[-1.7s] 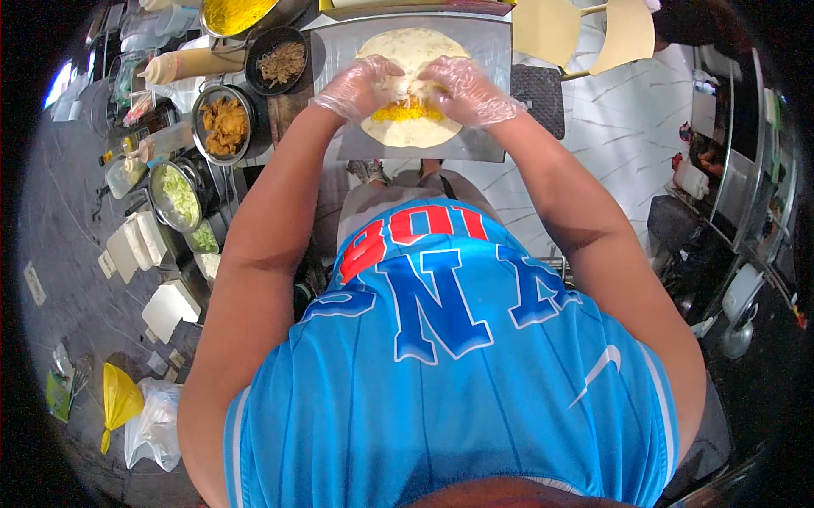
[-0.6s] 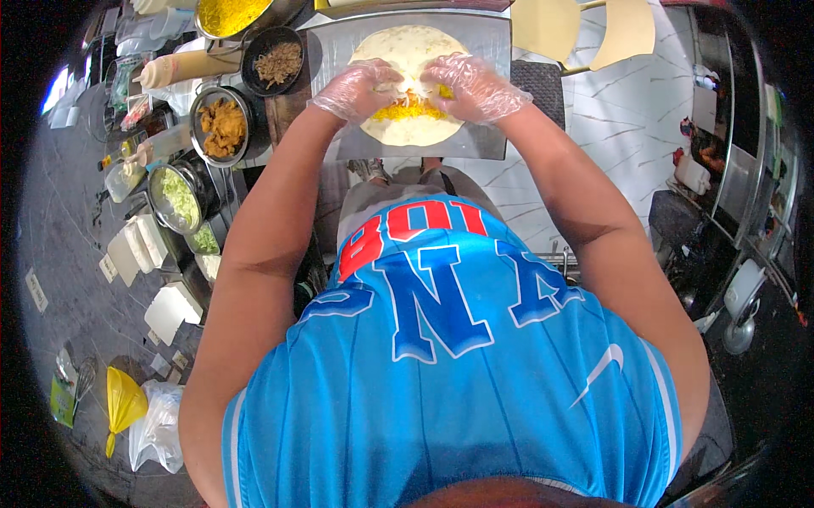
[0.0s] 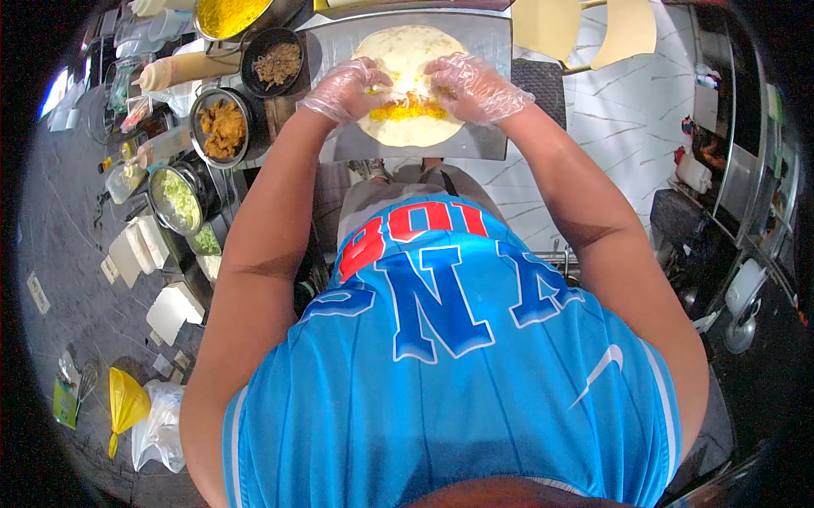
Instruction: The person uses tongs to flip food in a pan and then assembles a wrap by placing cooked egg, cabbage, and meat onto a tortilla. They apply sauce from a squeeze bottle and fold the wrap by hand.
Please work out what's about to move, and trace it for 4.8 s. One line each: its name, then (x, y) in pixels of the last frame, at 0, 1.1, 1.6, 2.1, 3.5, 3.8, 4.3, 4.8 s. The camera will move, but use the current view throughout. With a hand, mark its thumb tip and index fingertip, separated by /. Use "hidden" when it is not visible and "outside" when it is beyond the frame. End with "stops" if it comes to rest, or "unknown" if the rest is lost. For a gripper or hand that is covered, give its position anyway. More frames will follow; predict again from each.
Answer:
left hand: (386, 99)/(391, 80) (386, 93)/(386, 75) (364, 103)/(362, 89) (237, 221)/(237, 211) (224, 232)/(210, 216) (230, 222)/(218, 203) (213, 230)/(206, 217) (207, 230)/(204, 217)
right hand: (445, 92)/(433, 82) (441, 91)/(432, 81) (460, 86)/(454, 73) (452, 85)/(455, 77) (185, 383)/(155, 378) (197, 318)/(162, 297) (266, 238)/(259, 218) (274, 236)/(270, 220)

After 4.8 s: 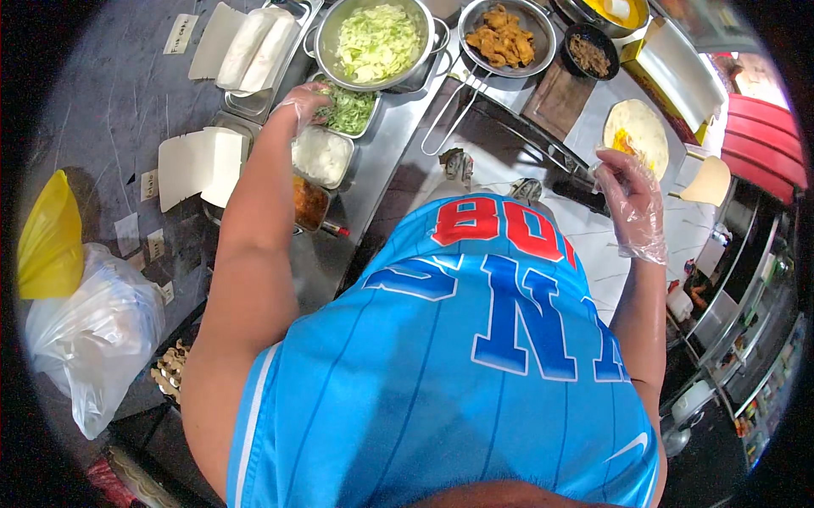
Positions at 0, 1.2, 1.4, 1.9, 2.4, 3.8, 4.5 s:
handful of shredded green vegetables: (323, 99) (324, 109) (319, 110) (321, 108) (318, 111) (651, 139) (646, 134)
left hand: (334, 103)/(330, 90) (336, 99)/(335, 93) (330, 96)/(331, 92) (326, 93)/(327, 93) (322, 95)/(326, 96) (660, 141)/(651, 131) (644, 137)/(649, 134)
right hand: (602, 173)/(601, 158) (602, 177)/(603, 166) (603, 178)/(604, 165) (607, 175)/(608, 163) (609, 171)/(608, 159) (666, 122)/(642, 116) (659, 116)/(635, 113)

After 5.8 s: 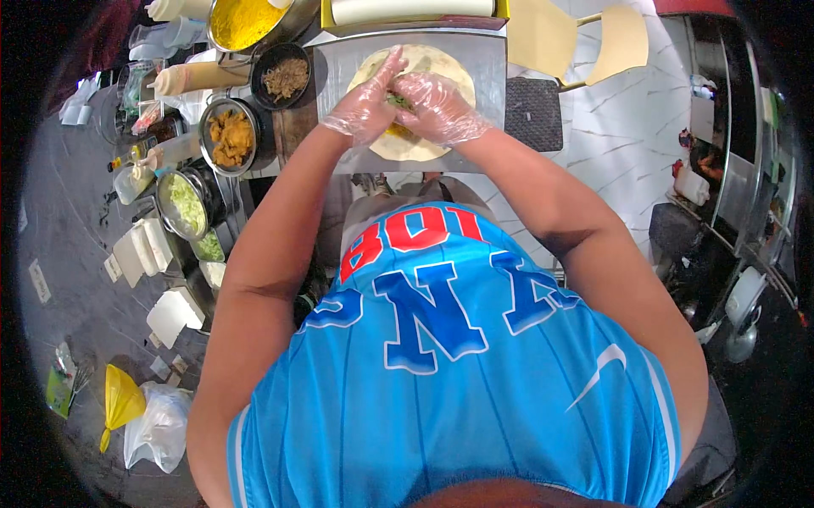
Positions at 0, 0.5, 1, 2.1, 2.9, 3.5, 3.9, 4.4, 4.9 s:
left hand: (392, 108)/(401, 49) (384, 114)/(391, 58) (385, 100)/(381, 63) (387, 110)/(398, 89) (391, 104)/(397, 86) (392, 101)/(395, 89) (383, 99)/(387, 81) (394, 104)/(395, 86) (402, 107)/(405, 91)
right hand: (396, 111)/(393, 94) (415, 101)/(412, 89) (407, 95)/(404, 86) (433, 113)/(419, 96) (441, 105)/(423, 88) (437, 115)/(420, 95) (433, 118)/(410, 102) (437, 104)/(415, 87) (447, 101)/(440, 93)

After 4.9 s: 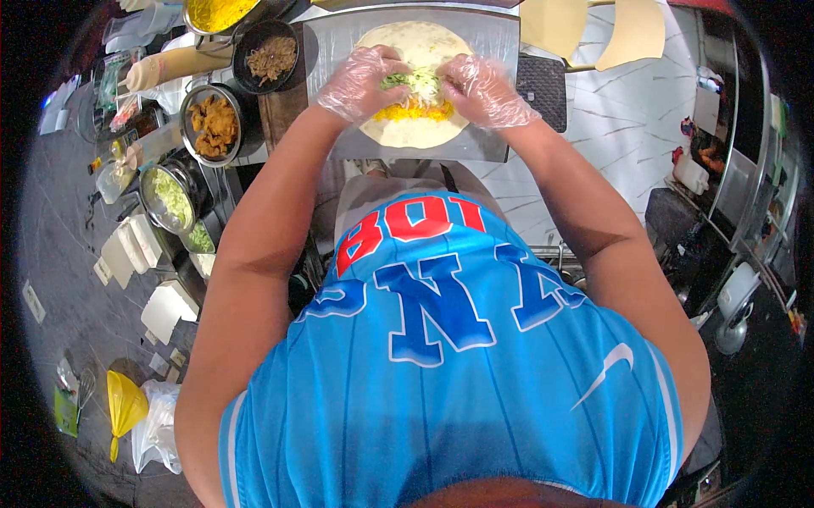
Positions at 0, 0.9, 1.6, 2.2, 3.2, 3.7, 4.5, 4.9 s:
left hand: (401, 87)/(405, 70) (370, 88)/(386, 60) (384, 93)/(397, 71) (388, 92)/(386, 83) (386, 89)/(383, 71) (374, 89)/(376, 71) (341, 128)/(342, 113) (283, 194)/(283, 182)
right hand: (452, 82)/(445, 73) (431, 92)/(412, 65) (435, 91)/(420, 69) (442, 96)/(435, 85) (451, 90)/(442, 72) (455, 85)/(445, 70) (463, 88)/(454, 75) (402, 94)/(405, 84)

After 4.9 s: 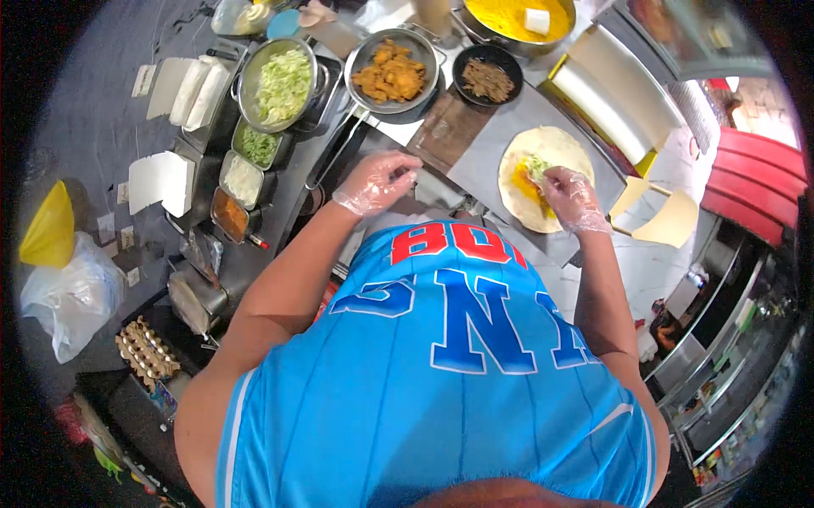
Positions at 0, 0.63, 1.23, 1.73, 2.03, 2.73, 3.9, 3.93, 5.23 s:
tall squeeze bottle of tan sauce: (432, 15) (432, 15) (432, 15) (432, 15) outside outside (551, 244) (552, 243) (598, 241)
left hand: (413, 179)/(416, 168) (281, 180)/(285, 171) (277, 177)/(281, 169) (267, 169)/(270, 160) (258, 179)/(260, 170) (260, 174)/(263, 166) (336, 137)/(343, 126) (339, 138)/(345, 127) (340, 162)/(345, 150)
right hand: (547, 182)/(547, 176) (509, 95)/(520, 88) (495, 82)/(509, 77) (410, 28)/(424, 34) (428, 5)/outside outside (528, 243)/(550, 215) (531, 241)/(552, 213) (571, 245)/(583, 229)

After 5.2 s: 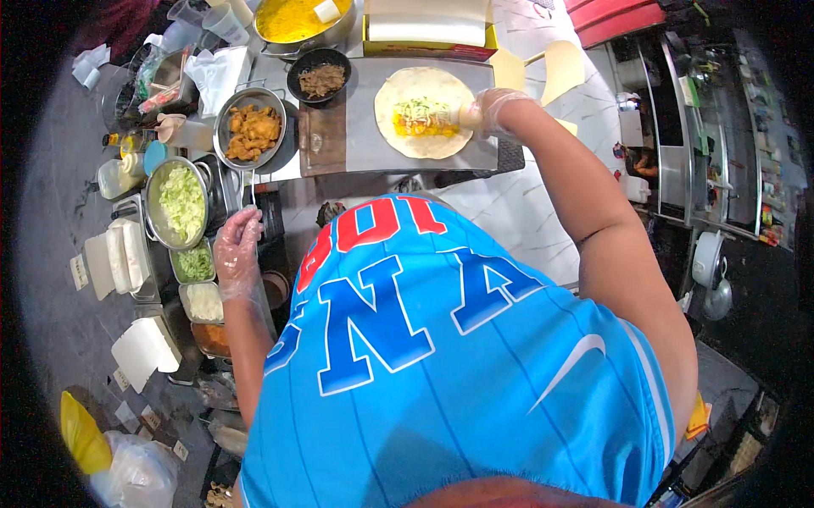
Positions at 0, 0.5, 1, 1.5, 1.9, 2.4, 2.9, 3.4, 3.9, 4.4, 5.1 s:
tall squeeze bottle of tan sauce: (501, 121) (506, 130) (511, 141) (465, 139) (503, 154) (291, 28) (214, 57) (231, 60) stops
small squeeze bottle of pinkish sauce: (186, 133) (186, 133) (186, 133) (186, 133) (186, 133) (186, 133) (186, 133) (186, 131) (178, 134) (247, 123) (454, 139)
left hand: (256, 222)/(254, 211) (257, 225)/(256, 213) (262, 220)/(261, 208) (260, 211)/(259, 200) (241, 216)/(241, 205) (214, 240)/(213, 229) (202, 281)/(199, 271) (186, 141)/(169, 114) (185, 131)/(173, 105) (251, 133)/(220, 88) (348, 175)/(340, 157)
right hand: (483, 142)/(484, 124) (498, 148)/(499, 132) (501, 155)/(506, 139) (462, 150)/(467, 136) (487, 162)/(489, 138) (270, 34)/outside (201, 72)/(208, 39) (251, 66)/(260, 38) (372, 150)/(381, 135) (282, 168)/(286, 96) (464, 161)/(467, 128)

